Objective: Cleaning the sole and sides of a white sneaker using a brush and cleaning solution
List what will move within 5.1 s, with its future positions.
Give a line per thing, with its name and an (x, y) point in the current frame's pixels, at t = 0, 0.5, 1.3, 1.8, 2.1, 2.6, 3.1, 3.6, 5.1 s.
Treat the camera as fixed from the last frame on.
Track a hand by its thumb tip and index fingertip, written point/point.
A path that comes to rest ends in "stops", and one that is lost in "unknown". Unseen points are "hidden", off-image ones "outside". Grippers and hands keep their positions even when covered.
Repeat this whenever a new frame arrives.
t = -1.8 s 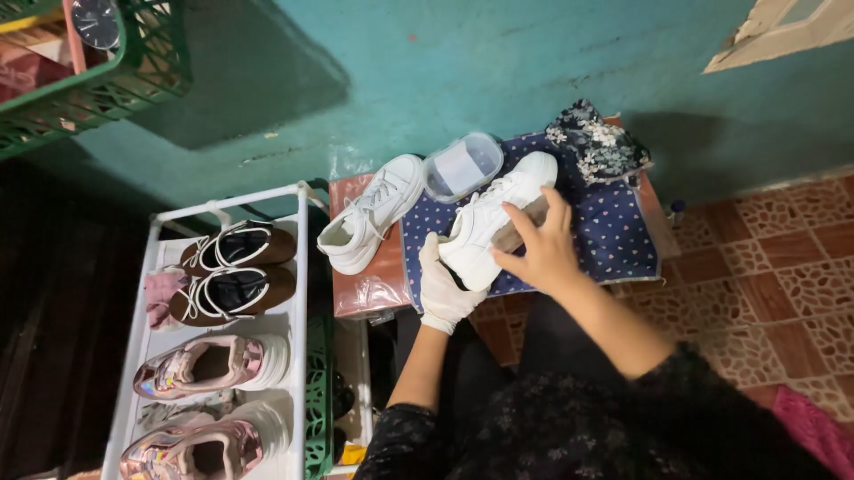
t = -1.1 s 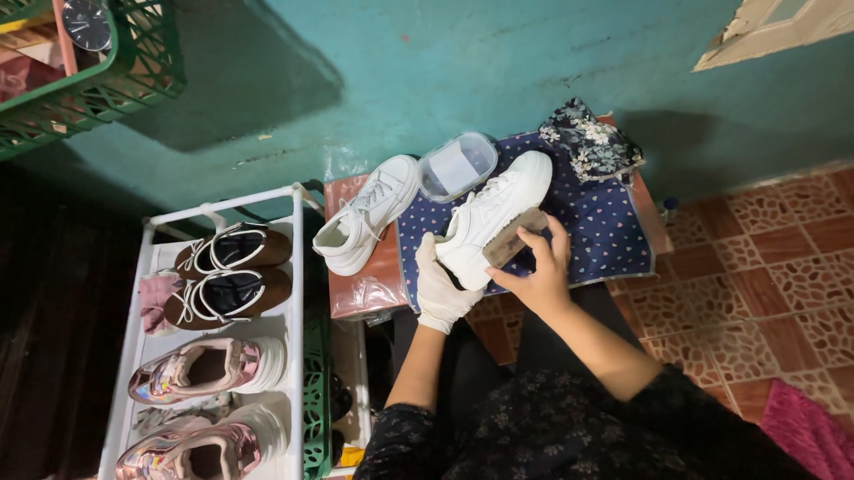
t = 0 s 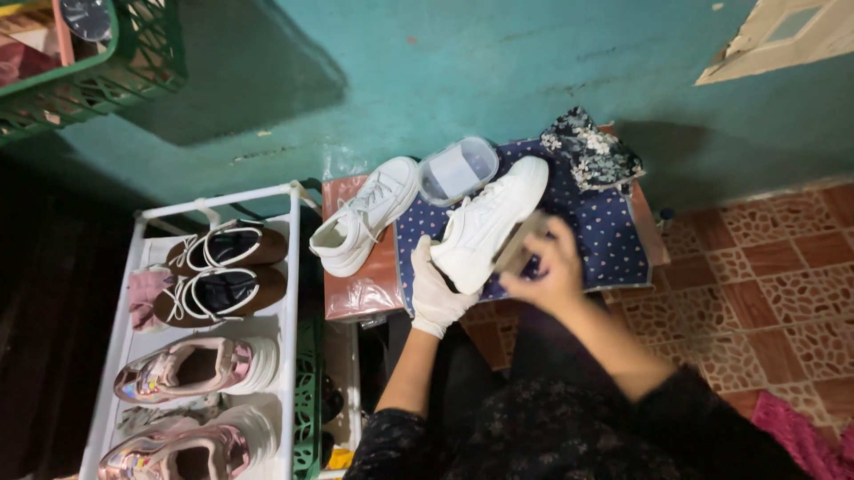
wooden shoe brush: (522, 243) (497, 252) (495, 257) (504, 243) (494, 247) (497, 246) (463, 264) (482, 228) (499, 247)
left hand: (478, 282)/(425, 238) (484, 283)/(432, 235) (488, 294)/(431, 238) (489, 288)/(438, 241) (458, 266)/(443, 242) (491, 284)/(439, 242) (437, 241)/(458, 242) (491, 283)/(440, 237) (490, 288)/(429, 233)
right hand: (502, 272)/(526, 237) (474, 281)/(486, 246) (481, 285)/(493, 249) (480, 271)/(499, 231) (472, 278)/(484, 233) (475, 279)/(488, 233) (449, 286)/(455, 246) (458, 265)/(468, 221) (493, 253)/(517, 208)

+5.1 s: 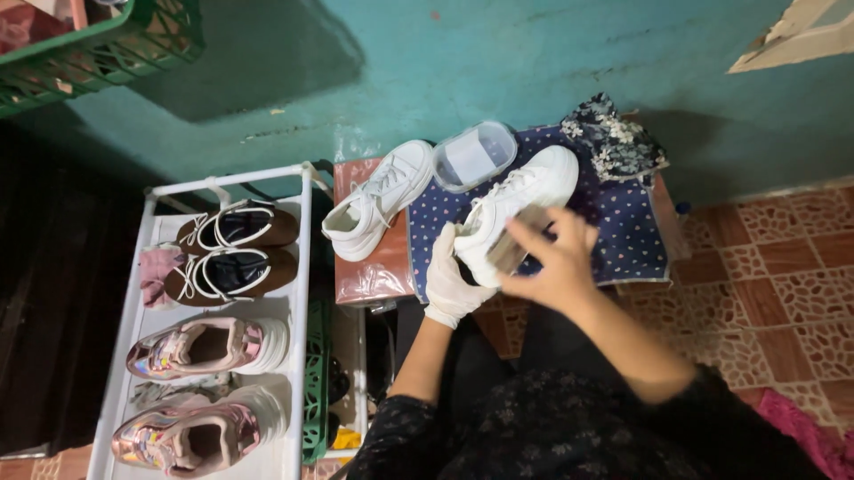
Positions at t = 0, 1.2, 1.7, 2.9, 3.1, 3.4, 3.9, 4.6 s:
white sneaker: (512, 211) (565, 208) (555, 207) (512, 237) stops
wooden shoe brush: (518, 240) (635, 195) (571, 246) (595, 207) (554, 237) (591, 208) (575, 220) (588, 195)
left hand: (505, 281)/(446, 223) (597, 253)/(509, 192) (581, 280)/(503, 197) (482, 294)/(458, 235) (469, 294)/(453, 239) (475, 297)/(448, 238) (476, 280)/(460, 236) (477, 288)/(459, 241)
right hand: (511, 246)/(539, 201) (581, 226)/(628, 180) (547, 281)/(573, 219) (559, 236)/(588, 193) (536, 261)/(555, 217) (561, 233)/(587, 192) (545, 256)/(564, 210) (555, 228)/(576, 180)

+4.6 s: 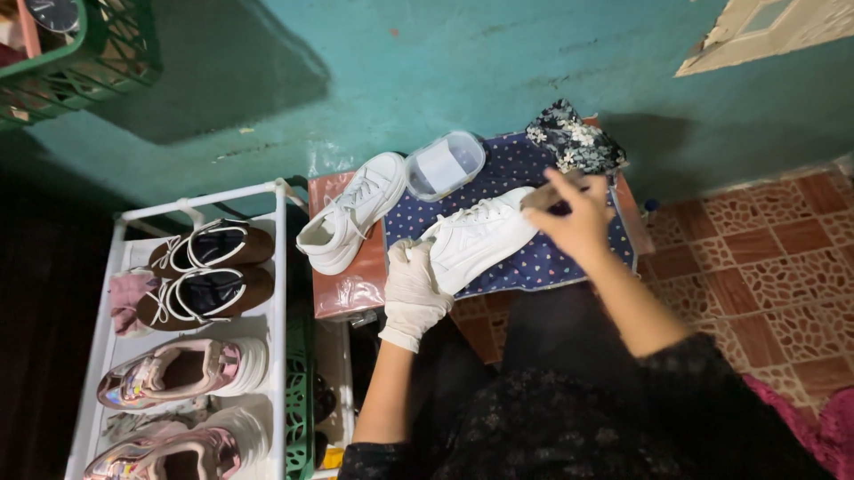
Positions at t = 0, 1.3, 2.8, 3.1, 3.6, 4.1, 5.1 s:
wooden shoe brush: (552, 192) (534, 241) (551, 205) (554, 197) (524, 226) (547, 196) (548, 210)
right hand: (524, 226)/(540, 179) (514, 270)/(531, 218) (527, 232)/(560, 196) (528, 225)/(559, 193) (508, 254)/(534, 212) (524, 226)/(551, 188) (526, 240)/(555, 201)

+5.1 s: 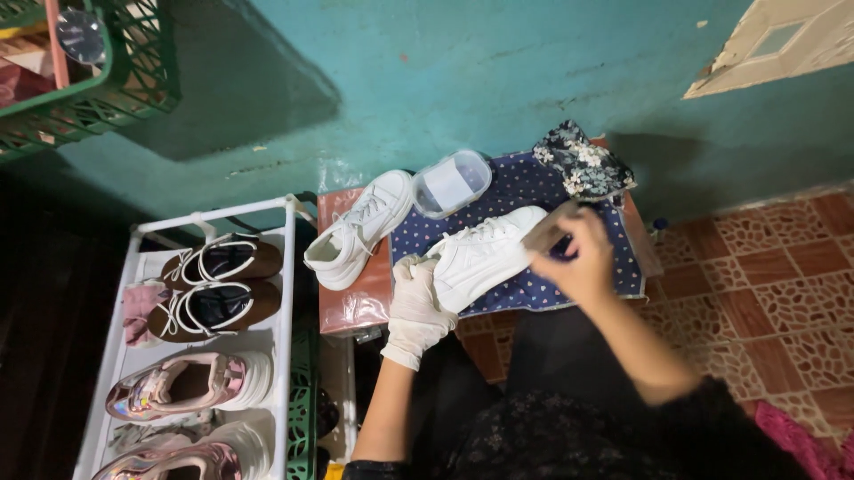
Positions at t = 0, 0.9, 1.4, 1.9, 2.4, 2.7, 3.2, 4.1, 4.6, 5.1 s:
white sneaker: (483, 256) (486, 256) (484, 259) (483, 257) (483, 256) (484, 254) (486, 257) (482, 254) (485, 269) (486, 273)
wooden shoe brush: (550, 228) (559, 218) (532, 248) (560, 222) (533, 247) (537, 235) (559, 208) (540, 248) (569, 237) (545, 245)
left hand: (457, 304)/(427, 257) (457, 298)/(440, 259) (460, 300)/(430, 257) (452, 302)/(436, 260) (455, 297)/(436, 259) (453, 298)/(436, 258) (457, 294)/(430, 258) (445, 306)/(434, 258) (459, 311)/(434, 267) (474, 289)/(438, 266)
right hand: (527, 257)/(557, 220) (535, 246)/(563, 210) (518, 278)/(540, 236) (539, 251)/(567, 218) (517, 269)/(546, 229) (522, 259)/(551, 222) (535, 236)/(561, 203) (526, 272)/(559, 235) (551, 267)/(576, 225) (539, 268)/(552, 224)

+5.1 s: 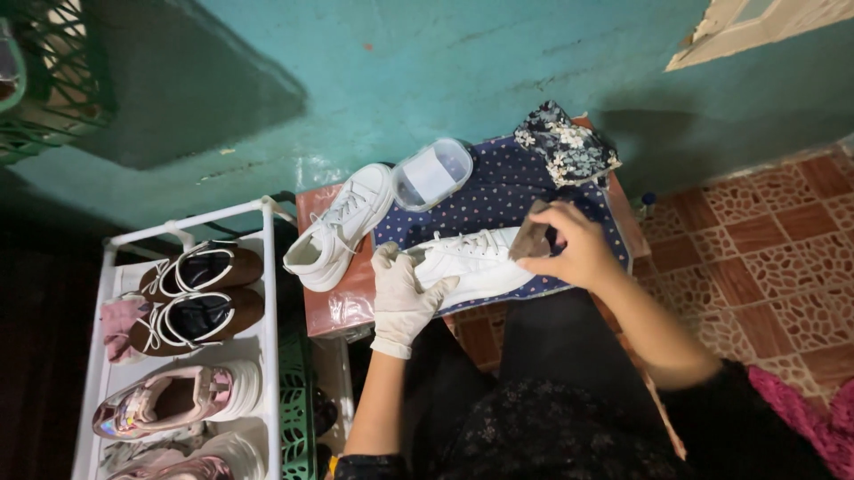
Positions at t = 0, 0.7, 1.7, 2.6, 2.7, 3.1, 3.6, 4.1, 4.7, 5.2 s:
white sneaker: (471, 265) (473, 263) (468, 251) (469, 251) (468, 249) stops
wooden shoe brush: (530, 232) (544, 205) (551, 227) (550, 207) (525, 230) (527, 219) (537, 217) (539, 224) (533, 234) (542, 211)
left hand: (459, 282)/(421, 262) (457, 281)/(421, 262) (442, 246)/(411, 241) (442, 245)/(412, 242) (442, 245)/(411, 242) (441, 244)/(410, 242) (439, 244)/(409, 243) (436, 242)/(407, 243) stops
right hand: (525, 255)/(535, 210) (530, 236)/(544, 196) (539, 250)/(565, 216) (530, 233)/(553, 199) (516, 255)/(536, 211) (509, 252)/(531, 208) (521, 242)/(544, 204) (524, 255)/(547, 215) (518, 260)/(546, 219) (521, 235)/(550, 198)

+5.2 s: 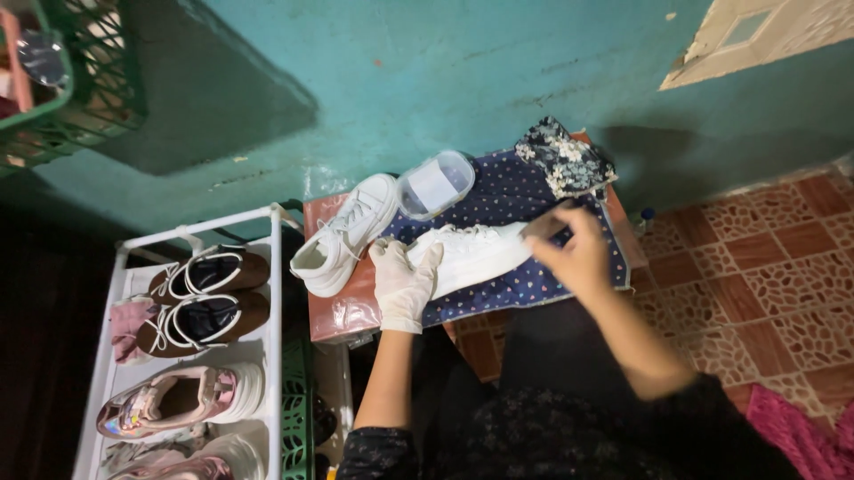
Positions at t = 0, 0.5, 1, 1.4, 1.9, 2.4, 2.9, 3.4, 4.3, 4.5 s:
wooden shoe brush: (547, 223) (536, 226) (535, 233) (523, 228) (535, 226) (546, 224) (528, 239) (554, 222) (526, 223) (511, 232)
right hand: (526, 245)/(554, 211) (519, 253)/(545, 214) (519, 254)/(549, 222) (505, 258)/(532, 218) (518, 249)/(544, 213) (525, 248)/(554, 215) (512, 260)/(540, 221) (532, 241)/(562, 213) (502, 253)/(527, 216) (498, 256)/(520, 223)

